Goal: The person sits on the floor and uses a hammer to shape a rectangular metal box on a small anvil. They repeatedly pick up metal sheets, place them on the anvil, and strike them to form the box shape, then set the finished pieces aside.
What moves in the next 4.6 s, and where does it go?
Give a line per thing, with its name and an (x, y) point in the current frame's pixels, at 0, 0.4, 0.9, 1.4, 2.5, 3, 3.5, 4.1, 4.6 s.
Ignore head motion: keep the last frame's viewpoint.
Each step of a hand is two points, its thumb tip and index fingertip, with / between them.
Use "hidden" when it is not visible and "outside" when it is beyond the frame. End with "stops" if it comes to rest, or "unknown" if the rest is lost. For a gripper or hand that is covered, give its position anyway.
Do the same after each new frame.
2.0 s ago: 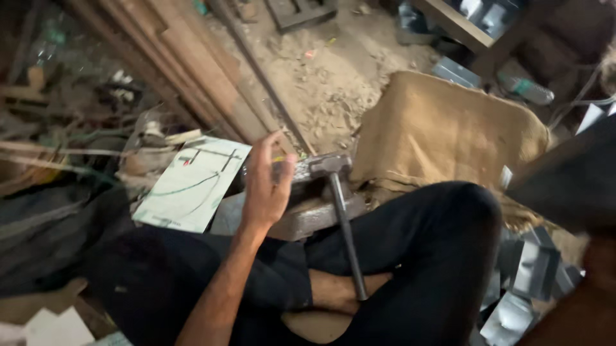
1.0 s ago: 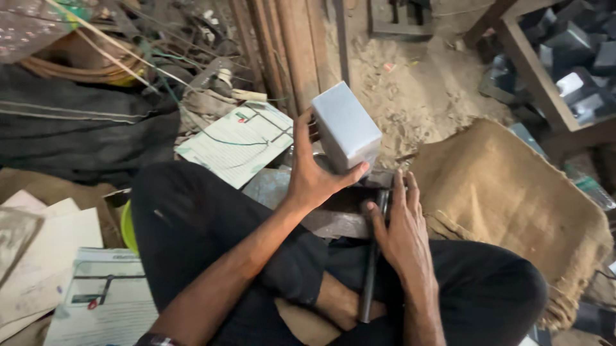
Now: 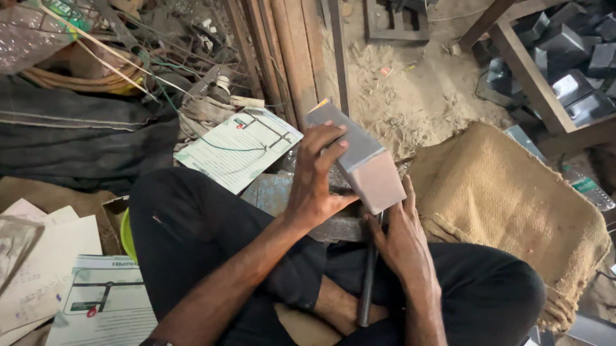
rectangular sheet-metal box: (358, 157) (361, 151) (318, 140) (329, 149) (330, 180) (322, 178) (326, 181) (365, 126) (341, 149)
steel hammer with dark handle: (372, 235) (372, 235) (372, 235) (378, 228) (427, 202) (431, 236) (429, 237) (434, 236) (391, 224)
left hand: (369, 190)/(344, 142) (367, 184)/(327, 118) (284, 125)/(314, 118) (305, 133)/(319, 136) (317, 153)/(316, 150) (313, 152)/(305, 139) (333, 157)/(361, 143) (334, 119)/(337, 97) (330, 131)/(322, 132)
right hand: (368, 216)/(389, 179) (370, 212)/(396, 169) (368, 210)/(394, 169) (371, 214)/(397, 218) (425, 225)/(418, 218) (442, 233)/(419, 247) (443, 231)/(418, 244) (446, 232)/(421, 245) (388, 235)/(394, 227)

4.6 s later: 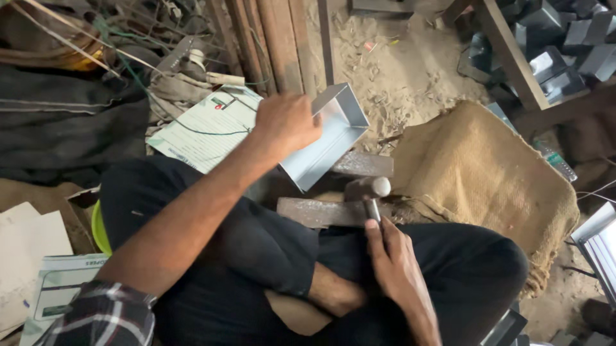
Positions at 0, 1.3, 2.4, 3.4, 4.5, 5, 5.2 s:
rectangular sheet-metal box: (322, 136) (327, 150) (322, 149) (364, 133) stops
steel hammer with dark handle: (374, 213) (416, 223) (429, 183) (414, 203) (437, 161) (435, 193) (523, 194)
left hand: (311, 118)/(302, 117) (328, 144)/(363, 132) (313, 125)/(313, 127) (333, 134)/(335, 106) stops
right hand: (373, 227)/(378, 218) (415, 223)/(403, 239) (429, 199)/(422, 212) (404, 233)/(421, 207) (400, 187)/(413, 167) (419, 213)/(412, 210) (451, 210)/(437, 218)

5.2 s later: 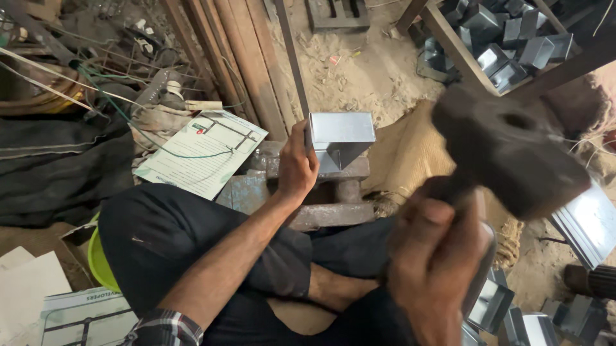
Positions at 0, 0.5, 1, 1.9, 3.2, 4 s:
rectangular sheet-metal box: (339, 140) (338, 140) (339, 138) (340, 138) (304, 155) (309, 155)
steel hammer with dark handle: (476, 178) (452, 168) (449, 173) (412, 191) (448, 149) (382, 161)
left hand: (309, 143)/(308, 120) (309, 146)/(307, 121) (310, 147)/(309, 121) (309, 147)/(307, 120) (313, 142)/(313, 138) (317, 143)/(318, 138)
right hand: (422, 200)/(413, 209) (422, 191)/(407, 199) (432, 190)/(414, 200) (397, 208)/(386, 220) (435, 173)/(422, 182) (389, 180)/(393, 164)

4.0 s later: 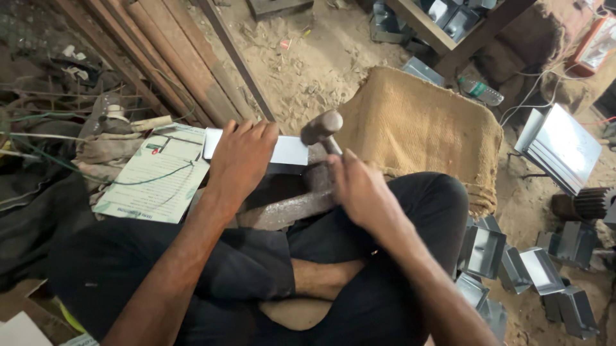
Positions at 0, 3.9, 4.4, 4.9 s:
steel hammer with dark handle: (332, 147) (362, 179) (359, 181) (363, 189)
right hand: (341, 164)/(344, 147) (367, 175)/(346, 195) (351, 183)/(343, 198) (364, 192)/(348, 201)

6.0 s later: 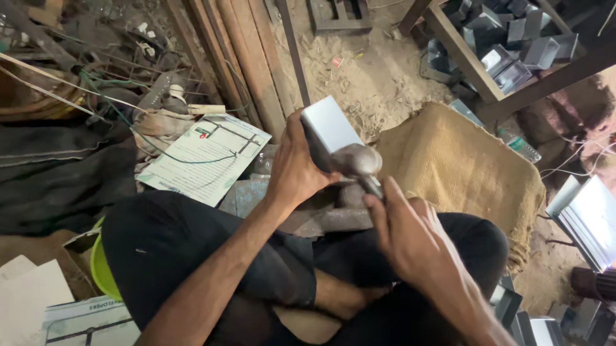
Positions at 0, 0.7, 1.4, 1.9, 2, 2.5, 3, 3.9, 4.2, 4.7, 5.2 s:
rectangular sheet-metal box: (329, 135) (331, 136) (332, 145) (333, 131) (333, 130) (332, 130) (338, 131) (338, 132) (342, 134) (346, 134) (347, 136)
steel hammer with dark handle: (369, 183) (375, 170) (430, 167) (420, 173) (413, 172) (375, 166) (409, 142) (383, 165) (406, 158) (444, 137) (464, 144)
left hand: (344, 172)/(305, 112) (351, 171)/(311, 111) (347, 154)/(326, 114) (348, 167)/(307, 109) (349, 169)/(307, 107) (348, 170)/(313, 108) (348, 173)/(318, 109) (352, 173)/(322, 109) (351, 175)/(322, 109) (352, 176)/(324, 110) (353, 177)/(327, 113)
right hand: (394, 196)/(395, 198) (384, 190)/(391, 191) (434, 184)/(427, 190) (421, 192)/(438, 167) (419, 192)/(434, 165) (379, 191)/(381, 165) (403, 169)/(412, 146) (395, 185)/(398, 162) (404, 181)/(413, 159) (436, 162)/(451, 145) (448, 167)/(469, 154)

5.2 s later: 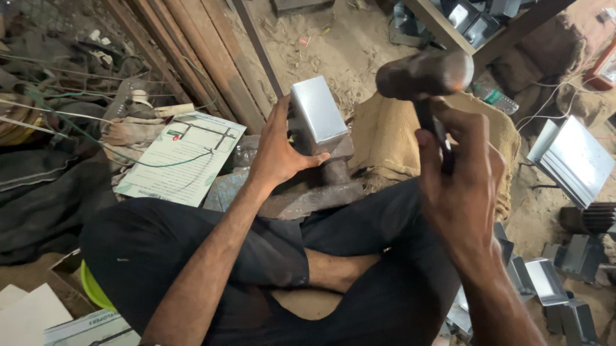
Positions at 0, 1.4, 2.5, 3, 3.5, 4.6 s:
rectangular sheet-metal box: (317, 116) (325, 128) (312, 130) (318, 135) (322, 133) (340, 139)
steel hammer with dark handle: (426, 108) (360, 168) (361, 158) (361, 161) (364, 161) (368, 164)
left hand: (329, 157)/(294, 95) (324, 162)/(320, 109) (324, 169)/(324, 125) (330, 174)/(328, 134) (335, 176)/(331, 125) (356, 178)/(339, 113)
right hand: (414, 133)/(433, 118) (355, 175)/(375, 157) (356, 173)/(370, 159) (356, 174)/(371, 159) (358, 174)/(373, 159) (360, 179)/(379, 157)

